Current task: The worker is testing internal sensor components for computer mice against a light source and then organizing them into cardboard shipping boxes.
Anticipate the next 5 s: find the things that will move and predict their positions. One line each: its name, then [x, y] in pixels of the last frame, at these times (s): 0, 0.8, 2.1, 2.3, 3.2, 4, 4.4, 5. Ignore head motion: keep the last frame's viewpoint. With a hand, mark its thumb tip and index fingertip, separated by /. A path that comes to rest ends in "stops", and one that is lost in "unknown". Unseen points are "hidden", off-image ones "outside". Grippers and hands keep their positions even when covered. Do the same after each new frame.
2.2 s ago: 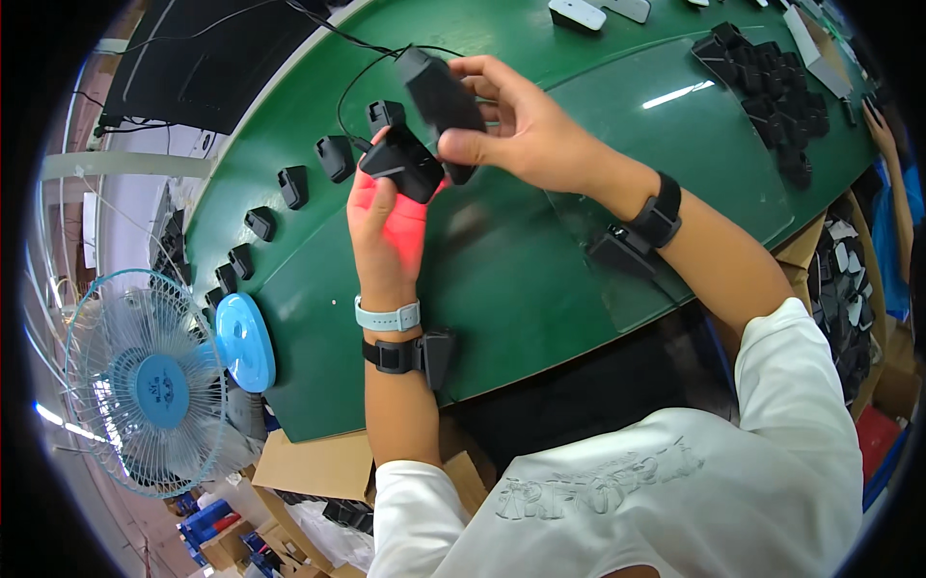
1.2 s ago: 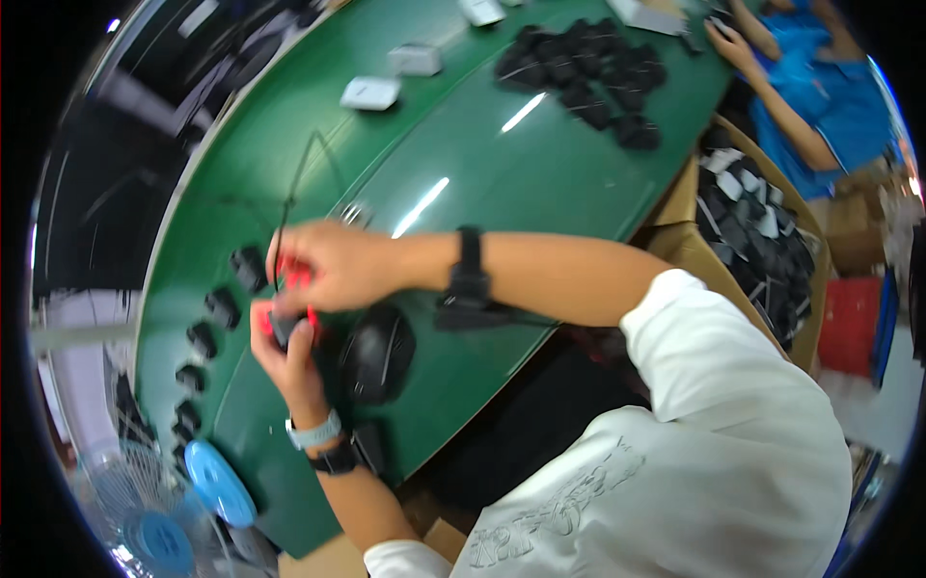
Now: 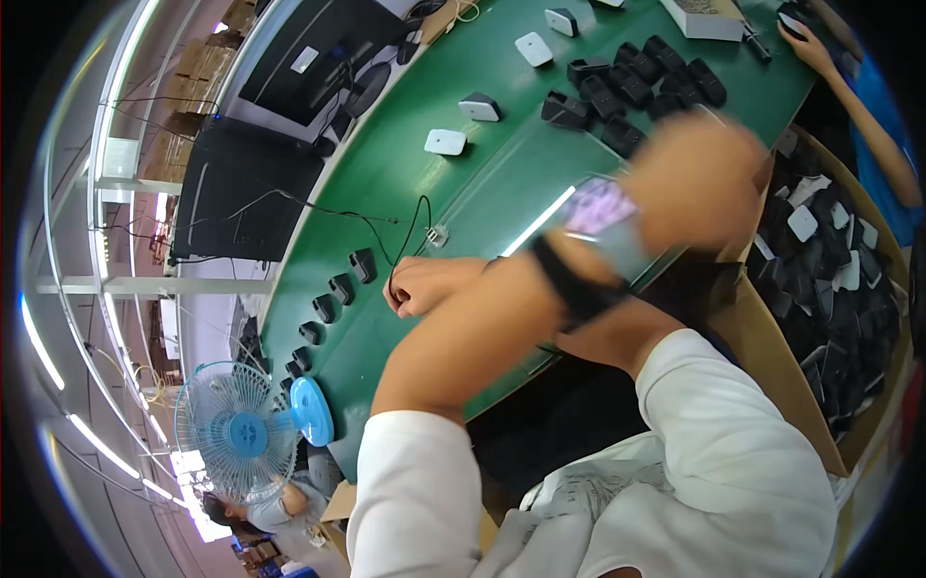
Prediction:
black computer mouse: [434, 341] [434, 341] [384, 299] [373, 261] [444, 368] [452, 353] stops
black USB cable: [420, 210] [411, 205] [336, 227] [326, 247] [321, 243] [467, 120] [450, 128] [386, 230]
black mouse charging dock: [446, 142] [347, 282] [349, 297] [368, 292] [362, 307] [359, 290] [355, 269] [339, 287]
black mouse charging dock: [479, 107] [479, 107] [479, 107] [479, 107] [479, 107] [458, 129] [410, 150] [390, 303]
left hand: [720, 202]/[720, 174] [367, 285]/[334, 273] [343, 295]/[348, 271] [366, 296]/[355, 273] [379, 301]/[365, 290] [372, 285]/[354, 288] [366, 243]/[360, 247] [357, 313]/[388, 286]
right hand: [403, 314]/[402, 307] [367, 259]/[371, 258] [396, 316]/[374, 287] [370, 277]/[367, 232] [465, 367]/[429, 365] [416, 143]/[428, 142] [410, 173]/[412, 166] [371, 281]/[372, 274]

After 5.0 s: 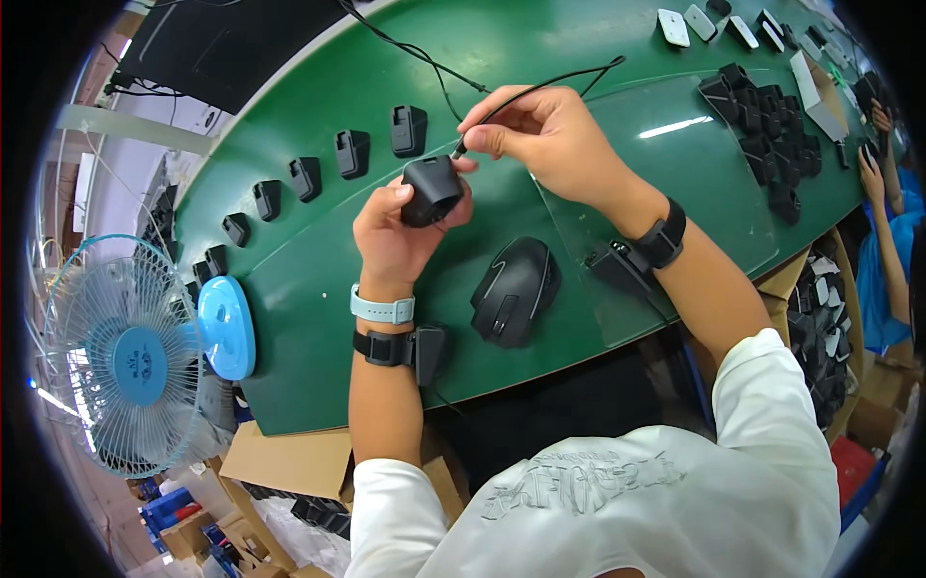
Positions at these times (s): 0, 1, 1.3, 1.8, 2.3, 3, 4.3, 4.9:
black computer mouse: [515, 290] [506, 306] [486, 109] [463, 127] [501, 307] [514, 292] stops
black USB cable: [543, 84] [382, 85] [365, 82] [380, 65] [388, 77] [602, 102] [551, 97] [553, 132]
black mouse charging dock: [431, 191] [402, 160] [419, 152] [431, 170] [407, 188] [444, 185] [424, 123] [424, 123]
black mouse charging dock: [673, 27] [673, 27] [673, 27] [673, 27] [673, 27] [673, 27] [432, 185] [446, 190]
left hand: [398, 185]/[456, 163] [371, 156]/[416, 134] [393, 158]/[411, 133] [450, 190]/[417, 136] [427, 189]/[415, 165] [459, 188]/[442, 171] [460, 205]/[431, 157] [461, 199]/[439, 175]
right hand: [469, 141]/[467, 132] [548, 294]/[483, 278] [500, 154]/[472, 93] [471, 197]/[462, 95] [529, 304]/[478, 293] [486, 116]/[491, 117] [451, 153]/[449, 153] [461, 173]/[464, 168]

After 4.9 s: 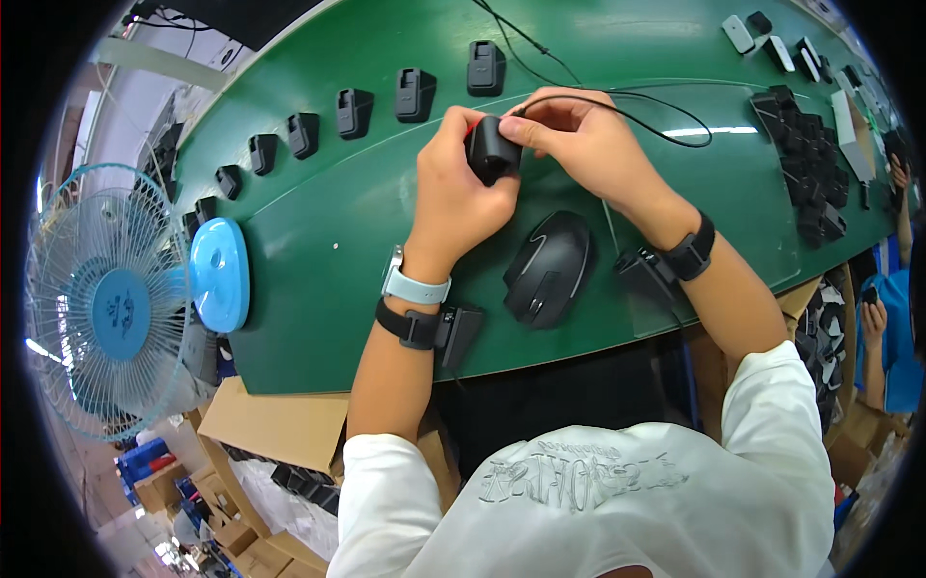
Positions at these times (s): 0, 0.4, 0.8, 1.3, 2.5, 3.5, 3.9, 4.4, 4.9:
black computer mouse: [548, 269] [533, 277] [522, 84] [535, 91] [539, 257] [539, 257] [539, 257] [543, 268] [553, 293]
black USB cable: [615, 110] [388, 32] [424, 23] [438, 24] [691, 96] [578, 342] [616, 297] [512, 235] [467, 200]
black mouse charging dock: [492, 149] [429, 121] [481, 119] [465, 105] [296, 206] [276, 261] stops
black mouse charging dock: hidden hidden hidden hidden hidden [490, 442] [501, 431] [444, 352] [452, 344]
left hand: [502, 161]/[483, 132] [393, 110]/[434, 90] [483, 139]/[460, 94] [410, 120]/[434, 87] [293, 194]/[269, 190] [487, 434]/[521, 380] [483, 412]/[532, 395] [408, 330]/[483, 308] [435, 357]/[444, 291]
right hand: [511, 134]/[514, 129] [576, 278]/[511, 256] [513, 147]/[529, 62] [533, 154]/[533, 70] [736, 144]/[746, 142] [516, 420]/[514, 403] [514, 400]/[519, 387] [553, 299]/[523, 255] [566, 345]/[550, 290]

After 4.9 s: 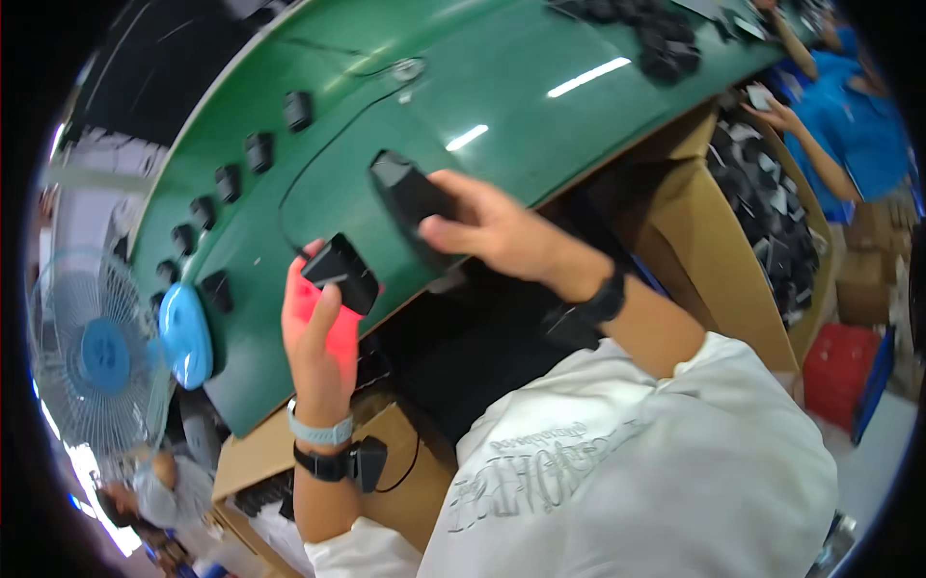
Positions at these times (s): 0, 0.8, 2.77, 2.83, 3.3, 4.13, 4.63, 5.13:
black computer mouse: [415, 205] [379, 235] [415, 216] stops
black USB cable: [311, 156] [365, 144] [376, 155] [373, 159] [360, 157] [353, 155] [367, 166] [371, 161]
black mouse charging dock: [343, 273] [371, 276] [369, 303] [368, 299] [369, 289] [362, 295] [360, 292] [362, 299]
left hand: [325, 280]/[328, 237] [373, 292]/[347, 246] [366, 306]/[353, 273] [363, 307]/[353, 271] [357, 292]/[348, 254] [349, 297]/[337, 259] [357, 307]/[343, 271] [358, 316]/[345, 276]
right hand: [421, 226]/[405, 200] [383, 285]/[396, 219] [431, 234]/[436, 173] [467, 276]/[449, 219] unknown

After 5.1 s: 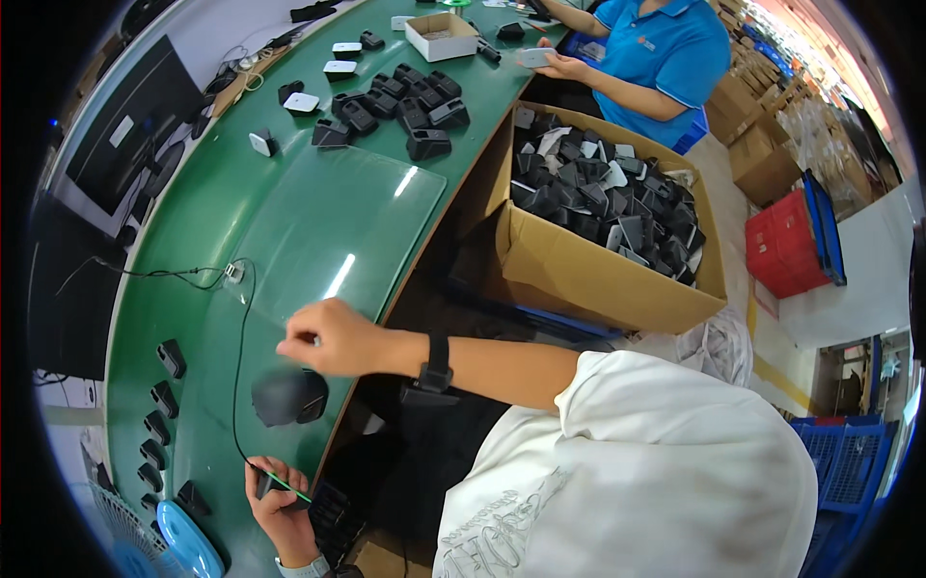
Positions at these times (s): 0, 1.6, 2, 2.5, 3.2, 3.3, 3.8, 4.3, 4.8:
black computer mouse: [289, 396] [289, 396] [289, 396] [289, 396] [289, 396] [289, 396] [283, 392] [258, 398] [258, 433]
black USB cable: [237, 376] [257, 382] [293, 198] [251, 172] [266, 380] [269, 378] [230, 375] [204, 385] [208, 378]
black mouse charging dock: [278, 484] [269, 464] [212, 500] [204, 497] stops
black mouse charging dock: [331, 133] [331, 133] [331, 133] [272, 205] [289, 492] [291, 492] [251, 466] [266, 445] [260, 466]
left hand: [288, 495]/[265, 469] [290, 453]/[253, 444] [223, 486]/[205, 489] [202, 473]/[183, 471] [264, 483]/[309, 450] [265, 476]/[311, 453] [229, 455]/[251, 416] [267, 452]/[243, 421] [278, 477]/[252, 428]
right hand: [285, 359]/[306, 357] [257, 439]/[264, 433] [275, 259]/[291, 256] [264, 225]/[266, 219] [272, 461]/[279, 458] [275, 459]/[284, 457] [298, 412]/[261, 376] [273, 439]/[258, 374] [286, 483]/[259, 405]

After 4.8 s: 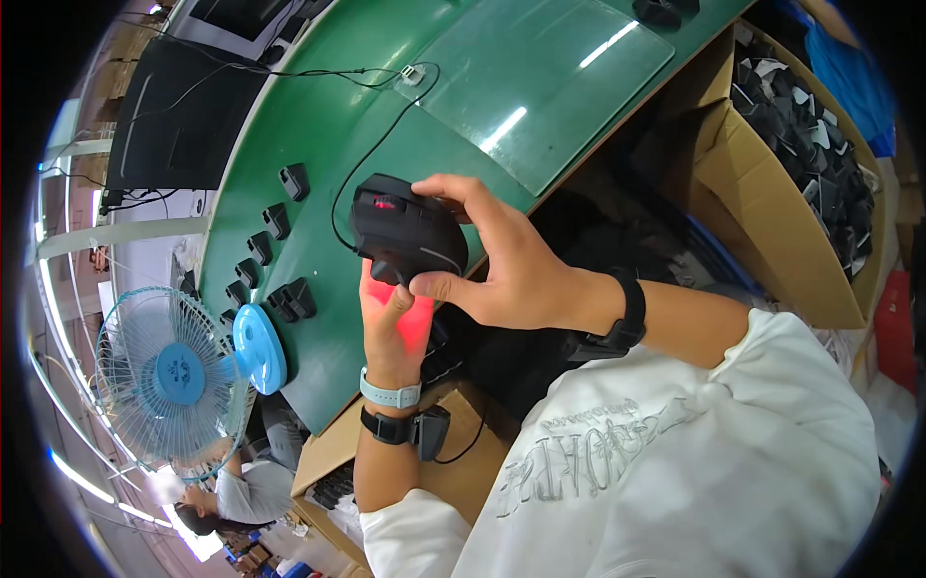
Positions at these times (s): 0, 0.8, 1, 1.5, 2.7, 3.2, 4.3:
black computer mouse: [408, 227] [488, 118] [508, 113] [508, 113] [508, 113] [505, 110] [411, 224]
black USB cable: [359, 162] [437, 166] [437, 181] [467, 31] [455, 165] [381, 159] [376, 154]
black mouse charging dock: [391, 269] [410, 272] [413, 268] [321, 274] [326, 284] stops
black mouse charging dock: outside outside outside outside [417, 251] [383, 234] [412, 254]
left hand: [407, 285]/[392, 229] [452, 272]/[429, 249] [442, 264]/[424, 246] [339, 273]/[310, 271] [436, 255]/[387, 238] [404, 236]/[388, 231] [428, 278]/[393, 223]
right hand: [418, 293]/[423, 193] [484, 161]/[477, 123] [413, 263]/[418, 241] [404, 8]/outside [410, 231]/[415, 228] [517, 116]/[508, 70] [417, 281]/[414, 188]

